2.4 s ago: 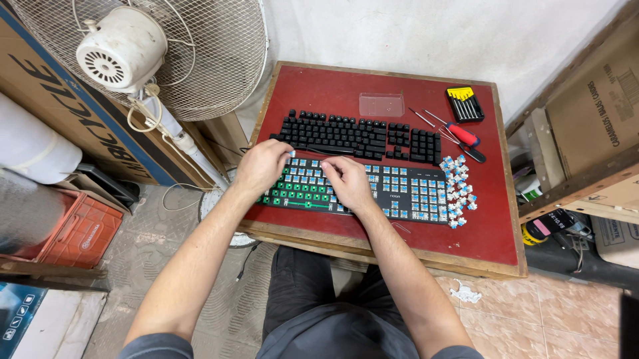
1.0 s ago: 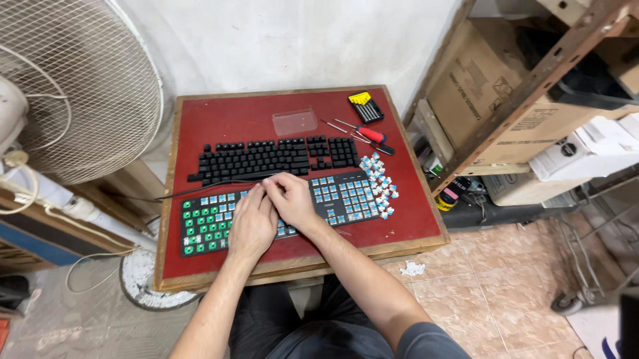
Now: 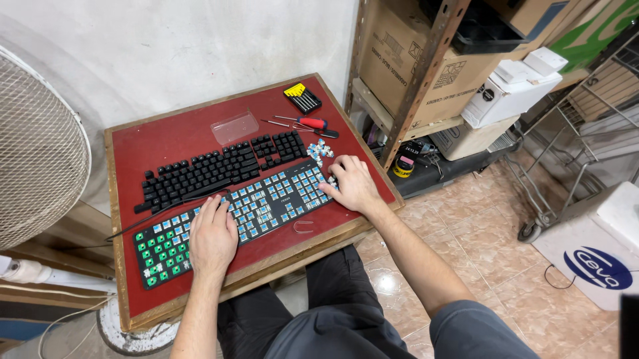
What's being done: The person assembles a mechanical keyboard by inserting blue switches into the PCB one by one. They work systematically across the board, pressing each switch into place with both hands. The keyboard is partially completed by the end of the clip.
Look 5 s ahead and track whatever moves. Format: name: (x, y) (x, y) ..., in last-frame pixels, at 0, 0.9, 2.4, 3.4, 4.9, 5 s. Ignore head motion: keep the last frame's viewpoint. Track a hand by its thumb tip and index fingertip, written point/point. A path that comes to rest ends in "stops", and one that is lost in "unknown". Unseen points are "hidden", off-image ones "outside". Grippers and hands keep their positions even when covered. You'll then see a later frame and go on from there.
handful of blue switches: (333, 182) hidden (167, 240) (95, 269) (95, 263) (101, 255)
blue keyboard switch: hidden hidden (190, 202) (167, 237) (161, 236) hidden
left hand: (228, 213)/(227, 203) (228, 215)/(226, 205) (146, 223)/(158, 223) (104, 246)/(116, 246) (106, 242)/(119, 241) (114, 234)/(127, 234)
right hand: (319, 185)/(330, 173) (326, 177)/(338, 179) (189, 189)/(188, 198) (170, 235)/(163, 238) (165, 235)/(163, 234) (164, 234)/(160, 232)

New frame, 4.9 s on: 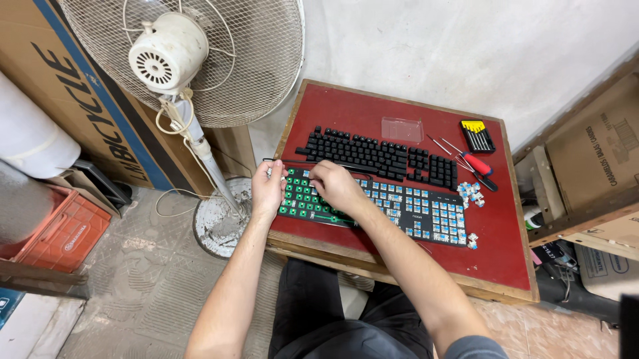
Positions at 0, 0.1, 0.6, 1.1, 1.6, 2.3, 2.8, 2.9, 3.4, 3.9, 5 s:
handful of blue switches: (270, 172) (277, 169) (314, 167) hidden hidden hidden hidden hidden hidden hidden hidden
blue keyboard switch: hidden hidden (328, 171) (328, 174) (303, 172) hidden hidden hidden hidden hidden hidden
blue keyboard switch: hidden hidden hidden hidden hidden hidden hidden (335, 176) (336, 172) (299, 179) hidden
left hand: (277, 161)/(283, 166) (287, 159)/(292, 163) (323, 159)/(328, 165) (329, 176)/(334, 171) (299, 174)/(299, 171) (305, 182)/(303, 179) (331, 188)/(340, 160) (330, 188)/(339, 159) (336, 176)/(338, 169) (299, 180)/(296, 178) (326, 187)/(331, 165)
right hand: (313, 182)/(312, 180) (316, 180)/(315, 177) (324, 178)/(330, 169) (331, 180)/(336, 165) (339, 169)/(343, 168) (338, 171)/(340, 172) (332, 183)/(333, 176) (334, 181)/(333, 173) (339, 174)/(333, 168) (338, 171)/(335, 170) (330, 183)/(330, 177)

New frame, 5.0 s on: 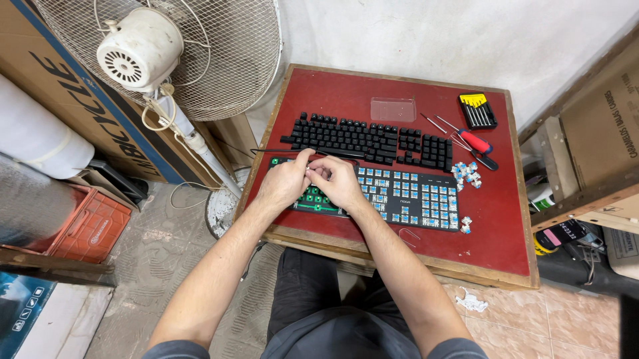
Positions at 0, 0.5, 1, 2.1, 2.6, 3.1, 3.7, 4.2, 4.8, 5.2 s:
handful of blue switches: hidden hidden hidden hidden hidden (272, 159) (306, 171) hidden hidden hidden
blue keyboard switch: (308, 172) (308, 167) (274, 159) hidden hidden hidden hidden hidden hidden hidden
blue keyboard switch: hidden hidden hidden hidden hidden hidden hidden (314, 159) (312, 163) (277, 161)
left hand: (306, 177)/(310, 154) (306, 173)/(306, 162) (272, 162)/(272, 160) (272, 160)/(269, 163) (272, 160)/(272, 163) (277, 140)/(283, 140) (315, 144)/(319, 143) (312, 155)/(314, 150) (308, 161)/(311, 153) (273, 164)/(274, 160)
right hand: (308, 173)/(308, 166) (311, 165)/(308, 162) (315, 163)/(311, 162) (315, 163)/(311, 163) (312, 167)/(309, 165) (310, 168)/(308, 163) (311, 161)/(307, 159) (320, 155)/(316, 156) (314, 168)/(313, 158) (314, 167)/(313, 159)

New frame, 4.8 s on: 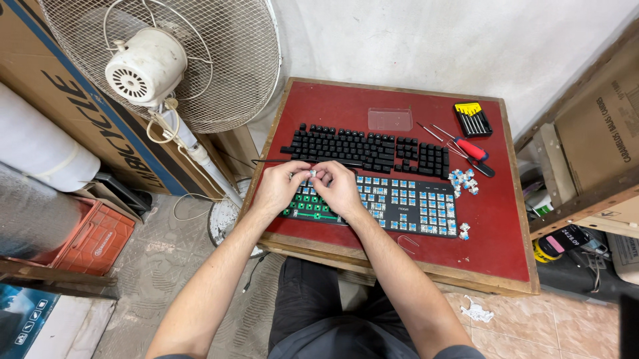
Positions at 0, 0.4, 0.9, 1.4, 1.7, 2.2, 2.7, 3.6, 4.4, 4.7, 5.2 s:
blue keyboard switch: (313, 174) (278, 172) (277, 172) (276, 171) (276, 171) hidden hidden hidden hidden hidden hidden
blue keyboard switch: hidden hidden hidden hidden hidden hidden (306, 182) (284, 180) hidden hidden hidden
left hand: (308, 172)/(311, 163) (274, 175)/(276, 172) (273, 180)/(272, 180) (274, 180)/(275, 180) (273, 181)/(272, 179) (293, 152)/(300, 165) (308, 158)/(311, 166) (283, 180)/(282, 178) (288, 189)/(283, 183) (304, 187)/(302, 169) (308, 189)/(311, 162)
right hand: (315, 179)/(313, 169) (314, 178)/(313, 169) (315, 178)/(314, 172) (316, 178)/(314, 172) (314, 178)/(314, 172) (309, 183)/(310, 173) (310, 183)/(308, 176) (323, 166)/(318, 165) (320, 168)/(316, 167) (309, 183)/(308, 177) (313, 182)/(311, 177)

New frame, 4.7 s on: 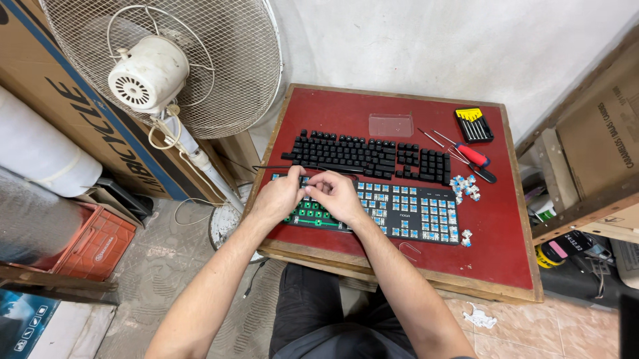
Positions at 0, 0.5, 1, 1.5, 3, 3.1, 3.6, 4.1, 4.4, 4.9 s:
blue keyboard switch: hidden hidden hidden hidden hidden hidden hidden (309, 180) (287, 183) (273, 192)
left hand: (304, 192)/(302, 174) (308, 194)/(311, 168) (307, 188)/(310, 181) (298, 190)/(301, 182) (288, 166)/(294, 173) (289, 161)/(298, 171) (309, 159)/(314, 170) (306, 182)/(311, 174) (284, 185)/(286, 179) (271, 195)/(273, 193)

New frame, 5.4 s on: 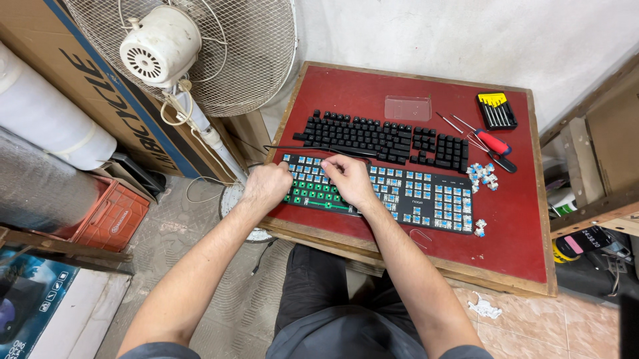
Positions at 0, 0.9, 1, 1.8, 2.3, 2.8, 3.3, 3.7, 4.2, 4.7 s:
handful of blue switches: hidden hidden hidden hidden hidden (281, 170) (315, 172) hidden hidden hidden
blue keyboard switch: hidden hidden (320, 168) (281, 180) (285, 179) hidden hidden hidden hidden hidden
blue keyboard switch: hidden hidden hidden hidden hidden hidden hidden (318, 168) (323, 164) (293, 182)
left hand: (281, 178)/(282, 182) (321, 149)/(326, 153) (321, 151)/(323, 150) (279, 182)/(280, 179) (281, 182)/(281, 182) (286, 136)/(296, 156) (315, 138)/(322, 148) (320, 140)/(327, 149) (322, 168)/(324, 157) (291, 183)/(294, 179)
right hand: (326, 165)/(322, 164) (319, 172)/(321, 165) (321, 170)/(322, 163) (324, 168)/(322, 164) (324, 169)/(323, 165) (320, 170)/(319, 165) (315, 179)/(317, 160) (320, 170)/(320, 164) (325, 166)/(324, 159) (325, 166)/(323, 161)

